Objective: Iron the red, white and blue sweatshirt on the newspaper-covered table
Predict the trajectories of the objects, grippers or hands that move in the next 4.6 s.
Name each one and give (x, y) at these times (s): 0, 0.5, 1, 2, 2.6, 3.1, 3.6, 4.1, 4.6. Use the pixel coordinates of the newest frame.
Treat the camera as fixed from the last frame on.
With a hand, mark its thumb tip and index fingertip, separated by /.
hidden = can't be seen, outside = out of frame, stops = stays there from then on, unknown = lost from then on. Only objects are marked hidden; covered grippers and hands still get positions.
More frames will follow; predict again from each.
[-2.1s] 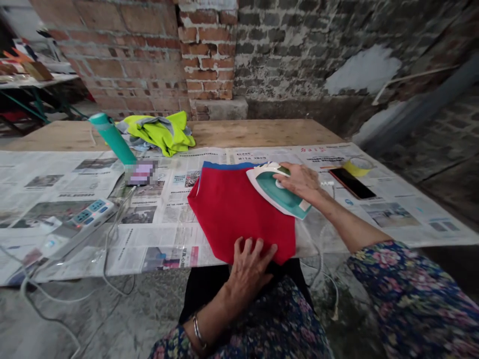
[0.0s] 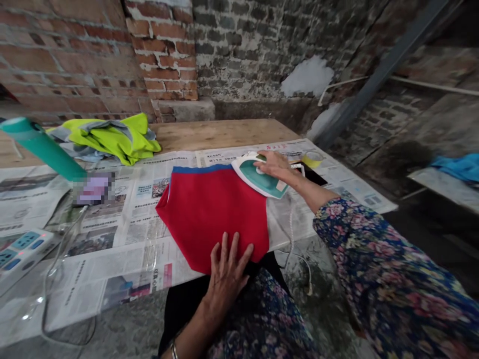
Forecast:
white and teal clothes iron: (260, 175) (275, 208) (298, 250) (235, 242) (235, 275) (307, 237) (271, 217) (231, 216) (244, 215)
left hand: (247, 274)/(252, 245) (244, 267)/(241, 245) (248, 266)/(238, 252) (159, 269)/(169, 263) (169, 220)/(177, 210) (166, 218)/(174, 208) (189, 255)/(202, 248) unknown
right hand: (254, 163)/(254, 155) (266, 195)/(260, 179) (284, 232)/(270, 213) (227, 223)/(217, 206) (229, 260)/(211, 248) (294, 222)/(283, 207) (260, 203)/(256, 188) (216, 204)/(216, 193) (253, 183)/(248, 177)

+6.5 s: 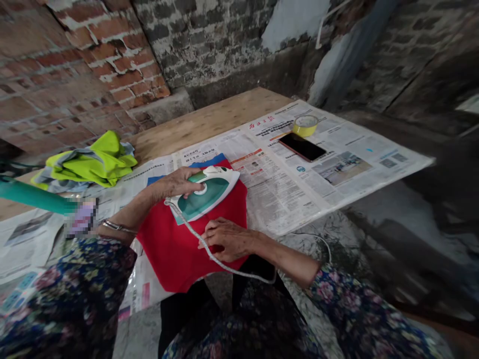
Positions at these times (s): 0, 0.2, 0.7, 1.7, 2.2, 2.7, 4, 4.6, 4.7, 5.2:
white and teal clothes iron: (202, 194) (202, 197) (197, 185) (171, 201) (165, 199) (119, 229) (120, 216) (130, 211) (128, 208) (127, 231)
left hand: (205, 191)/(207, 186) (206, 195)/(206, 190) (198, 181)/(200, 176) (174, 197)/(172, 193) (166, 191)/(160, 190) (129, 218)/(118, 218) (123, 206)/(121, 202) (133, 203)/(126, 202) (131, 199)/(124, 197) (121, 227)/(114, 229)
right hand: (206, 257)/(199, 250) (198, 260)/(191, 243) (200, 268)/(189, 255) (202, 252)/(192, 240) (200, 255)/(191, 241) (200, 253)/(193, 241) (206, 251)/(195, 241) (206, 252)/(194, 243) (207, 252)/(195, 243) (206, 248)/(195, 238)

